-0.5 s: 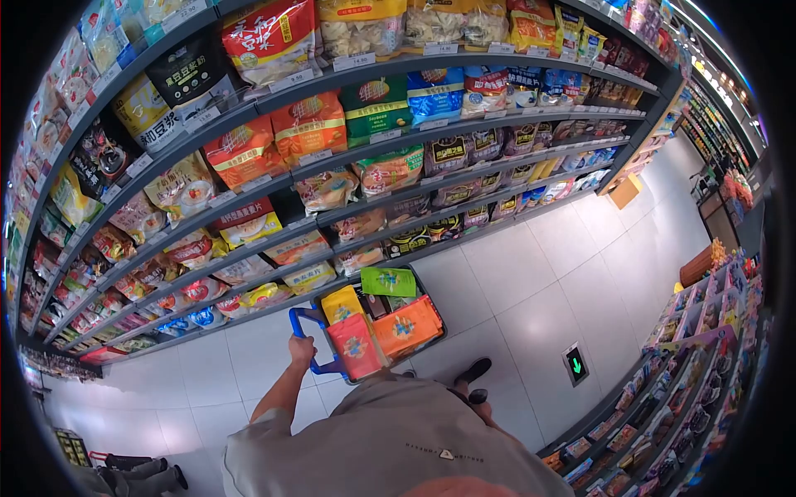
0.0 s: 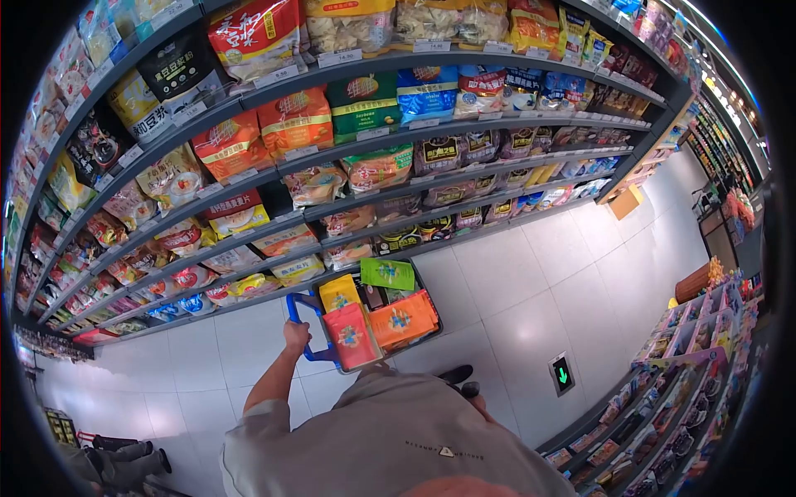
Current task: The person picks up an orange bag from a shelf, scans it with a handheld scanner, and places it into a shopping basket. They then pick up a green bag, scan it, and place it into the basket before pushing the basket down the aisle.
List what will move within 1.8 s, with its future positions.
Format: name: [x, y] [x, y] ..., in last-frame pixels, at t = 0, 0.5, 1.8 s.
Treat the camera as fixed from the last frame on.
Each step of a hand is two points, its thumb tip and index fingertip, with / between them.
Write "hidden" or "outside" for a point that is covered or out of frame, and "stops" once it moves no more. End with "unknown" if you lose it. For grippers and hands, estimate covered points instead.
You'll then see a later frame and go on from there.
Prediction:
shopping basket with blue handle: [372, 316] [399, 305] [451, 284]
black handheld scanner: [470, 390] [481, 388] [501, 390]
left hand: [306, 325]/[304, 324] [333, 313]/[330, 312] [388, 285]/[385, 289]
right hand: [459, 397]/[466, 399] [472, 396]/[476, 398] [493, 399]/[494, 399]

